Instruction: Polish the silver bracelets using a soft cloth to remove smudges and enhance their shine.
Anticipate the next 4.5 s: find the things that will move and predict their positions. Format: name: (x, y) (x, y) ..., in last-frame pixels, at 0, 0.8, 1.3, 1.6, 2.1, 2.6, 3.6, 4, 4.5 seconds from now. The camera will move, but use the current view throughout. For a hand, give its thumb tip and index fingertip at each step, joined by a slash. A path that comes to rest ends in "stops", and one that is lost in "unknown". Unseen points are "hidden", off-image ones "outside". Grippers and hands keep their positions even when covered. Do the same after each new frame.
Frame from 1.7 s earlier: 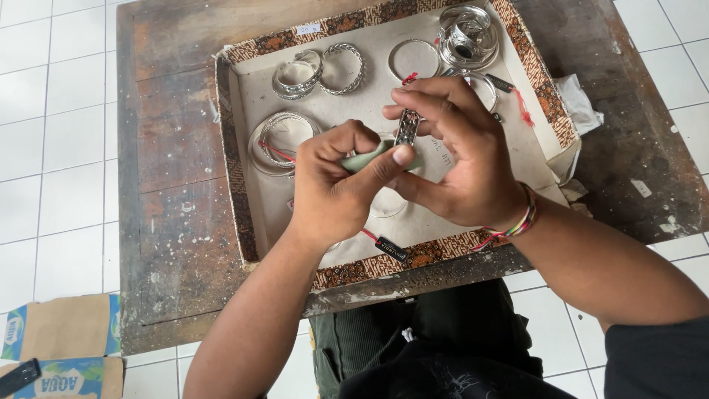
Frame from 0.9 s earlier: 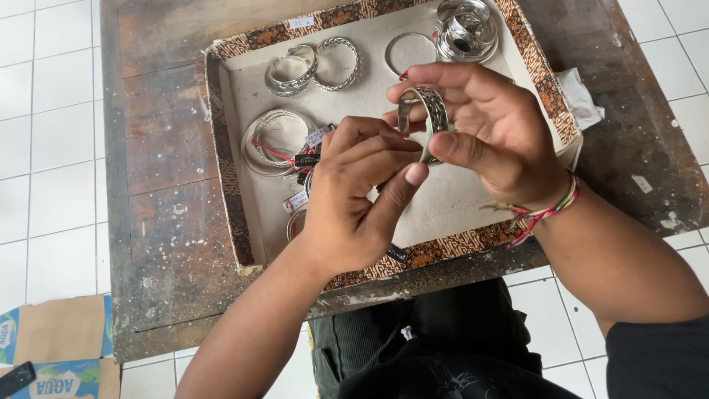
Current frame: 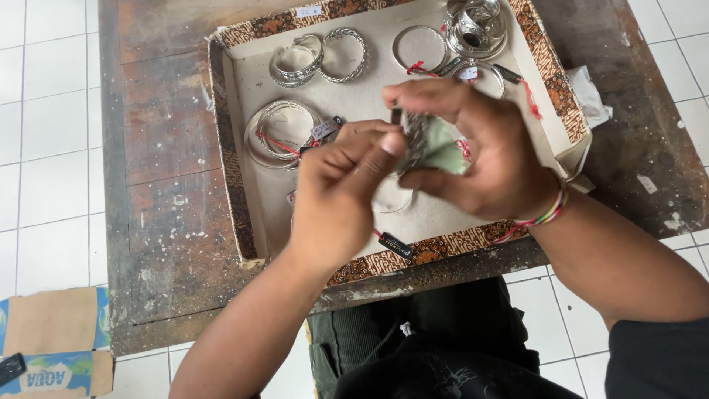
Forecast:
patterned silver cuff bracelet: (411, 141) (397, 156) (408, 132) (421, 141) (418, 135) (423, 131) (421, 144) (414, 141) (412, 127)
green polishing cloth: (436, 151) (376, 160) (410, 148) (410, 165) (412, 168) (420, 160) (455, 191) (456, 184) (457, 174)
left hand: (398, 142)/(406, 172) (381, 126)/(394, 130) (413, 163)/(414, 150) (430, 175)/(424, 169) (418, 164)/(426, 158) (424, 176)/(430, 146) (440, 203)/(425, 204) (437, 186)/(426, 200) (432, 185)/(443, 172)
right hand: (400, 185)/(405, 102) (377, 177)/(392, 141) (406, 173)/(424, 108) (441, 129)/(416, 108) (434, 139)/(415, 92) (434, 152)/(436, 107) (430, 124)/(426, 129) (426, 118)/(430, 127) (426, 107)/(432, 119)

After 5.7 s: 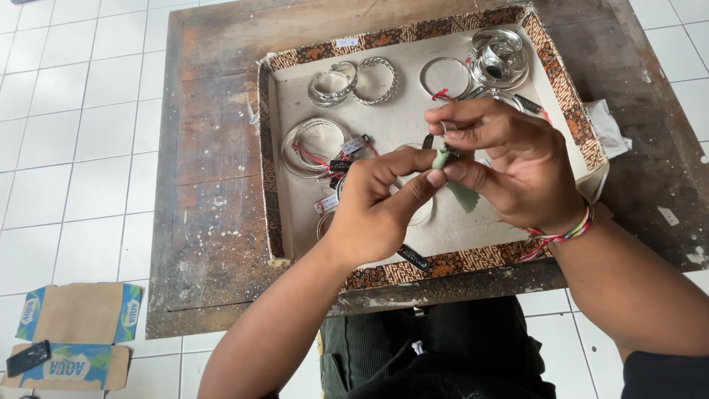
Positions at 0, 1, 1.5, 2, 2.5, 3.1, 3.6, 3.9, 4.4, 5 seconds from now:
patterned silver cuff bracelet: (442, 145) (461, 132) (451, 157) (463, 153) (459, 149) (449, 161) (445, 160) (440, 172) (444, 161) (449, 140)
green polishing cloth: (454, 177) (464, 163) (462, 163) (466, 183) (440, 196) (451, 196) (450, 192) (442, 194) (450, 162) (455, 160)
left hand: (441, 173)/(452, 172) (446, 176)/(448, 174) (429, 177)/(451, 165) (466, 194)/(449, 189) (474, 198)/(435, 187) (457, 201)/(452, 194) (457, 204)/(431, 214) (468, 213)/(415, 218) (420, 193)/(444, 162) (430, 187)/(447, 186)
right hand: (448, 169)/(453, 145) (449, 180)/(453, 101) (434, 195)/(446, 120) (483, 137)/(451, 116) (494, 127)/(437, 118) (476, 160)/(438, 124) (458, 175)/(438, 127) (462, 172)/(426, 140) (432, 200)/(435, 134) (443, 173)/(445, 118)

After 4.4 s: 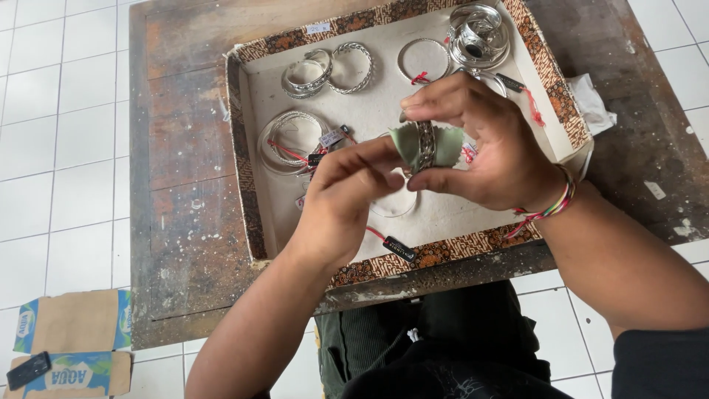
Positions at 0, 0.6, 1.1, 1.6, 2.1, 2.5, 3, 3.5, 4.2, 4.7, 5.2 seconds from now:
patterned silver cuff bracelet: (424, 144) (428, 121) (415, 139) (401, 147) (416, 129) (401, 152) (410, 120) (410, 122) (412, 135) (411, 136) (406, 144)
green polishing cloth: (430, 145) (436, 142) (443, 174) (411, 141) (433, 150) (389, 126) (419, 142) (420, 155) (422, 167) (419, 161) (402, 169)
left hand: (400, 180)/(424, 145) (412, 172)/(429, 170) (439, 182)/(416, 192) (355, 151)/(366, 164) (429, 192)/(439, 164) (343, 137)/(390, 130) (401, 137)/(404, 154) (410, 147)/(399, 178) (421, 166)/(425, 164) (419, 160)/(421, 154) (428, 169)/(396, 181)
right hand: (414, 186)/(412, 116) (423, 157)/(422, 97) (429, 143)/(401, 106) (386, 178)/(392, 131) (425, 142)/(410, 98) (382, 172)/(403, 135) (401, 157)/(433, 95) (396, 171)/(409, 91) (398, 174)/(409, 107) (396, 166)/(404, 110) (399, 187)/(406, 120)

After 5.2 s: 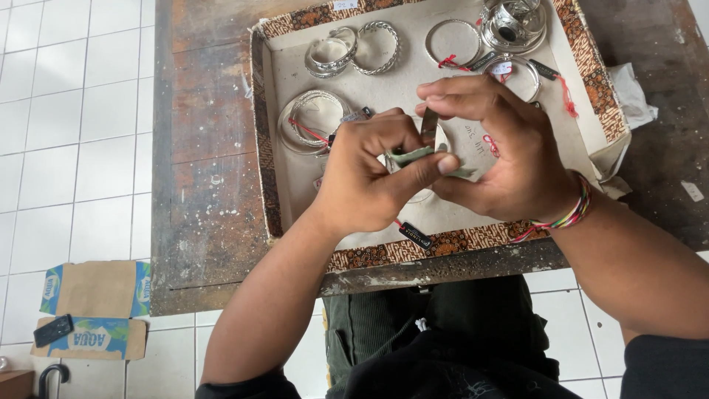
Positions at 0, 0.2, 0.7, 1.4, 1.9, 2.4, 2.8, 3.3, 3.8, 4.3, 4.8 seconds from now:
patterned silver cuff bracelet: (431, 133) (437, 132) (469, 115) (470, 106) (484, 82) (496, 60) (475, 113) (465, 121) (453, 123) (450, 137) (452, 131)
green polishing cloth: (424, 160) (448, 161) (463, 162) (459, 153) (468, 128) (408, 100) (461, 139) (435, 149) (424, 136) (463, 99) (451, 98)
left hand: (452, 160)/(418, 172) (446, 159)/(443, 164) (471, 180)/(478, 153) (467, 160)/(485, 141) (399, 130)/(408, 167) (374, 101)/(399, 111) (430, 160)/(463, 120) (441, 151)/(448, 134) (453, 159)/(427, 90) (480, 178)/(449, 83) (487, 190)/(434, 73)
right hand: (419, 178)/(432, 107) (421, 166)/(429, 102) (481, 153)/(452, 75) (482, 138)/(464, 64) (428, 147)/(499, 74) (503, 73)/(483, 88) (498, 94)/(444, 87) (490, 127)/(446, 79) (478, 123)/(482, 120) (471, 137)/(458, 170) (480, 159)/(451, 106)

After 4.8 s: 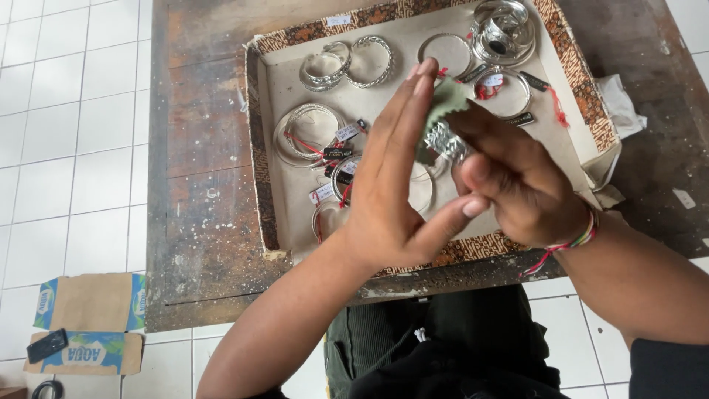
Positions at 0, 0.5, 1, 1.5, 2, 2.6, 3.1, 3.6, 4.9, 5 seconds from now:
patterned silver cuff bracelet: (444, 142) (455, 151) (456, 112) (416, 173) (429, 155) (443, 135) (432, 156) (421, 178) (465, 112) (469, 106)
green polishing cloth: (442, 111) (459, 110) (448, 106) (424, 103) (435, 94) (432, 102) (427, 90) (425, 109) (435, 113) (438, 111)
left hand: (479, 200)/(424, 87) (467, 191)/(439, 94) (472, 196)/(430, 99) (451, 191)/(402, 84) (482, 219)/(417, 89) (472, 235)/(414, 92) (453, 208)/(407, 79) (422, 205)/(412, 74) (445, 210)/(423, 85) (450, 216)/(421, 81)
right hand: (472, 169)/(442, 117) (460, 168)/(452, 174) (446, 149)/(460, 158) (429, 190)/(446, 180) (423, 149)/(459, 162) (436, 128)/(456, 140) (416, 166)/(450, 172) (410, 180)/(445, 175) (413, 176)/(417, 163) (434, 167)/(428, 157)

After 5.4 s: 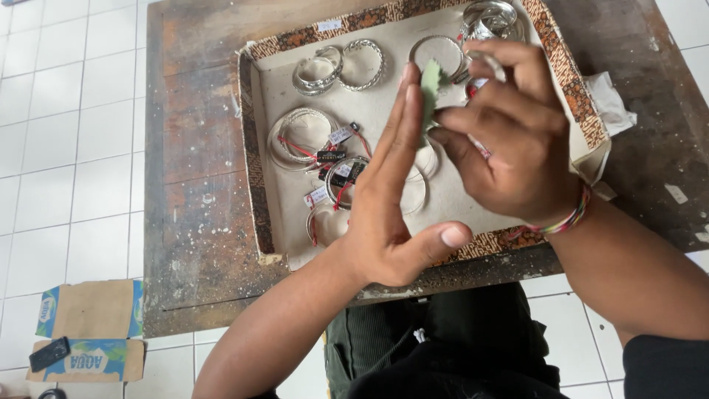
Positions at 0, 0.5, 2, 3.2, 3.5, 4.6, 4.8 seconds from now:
patterned silver cuff bracelet: (482, 75) (449, 107) (450, 118) (479, 100) (481, 111) (458, 126) (481, 112)
green polishing cloth: (430, 94) (418, 102) (413, 95) (433, 85) (428, 87) (434, 131) (449, 115)
left hand: (462, 231)/(412, 92) (444, 231)/(387, 86) (440, 227)/(393, 95) (521, 314)/(453, 122) (512, 307)/(423, 121) (428, 161)/(421, 106) (448, 192)/(418, 91)
right hand: (433, 126)/(442, 120) (401, 166)/(412, 165) (413, 155)/(420, 150) (441, 123)/(444, 126) (435, 141)/(444, 147) (437, 172)/(445, 166) (450, 168)/(438, 156)

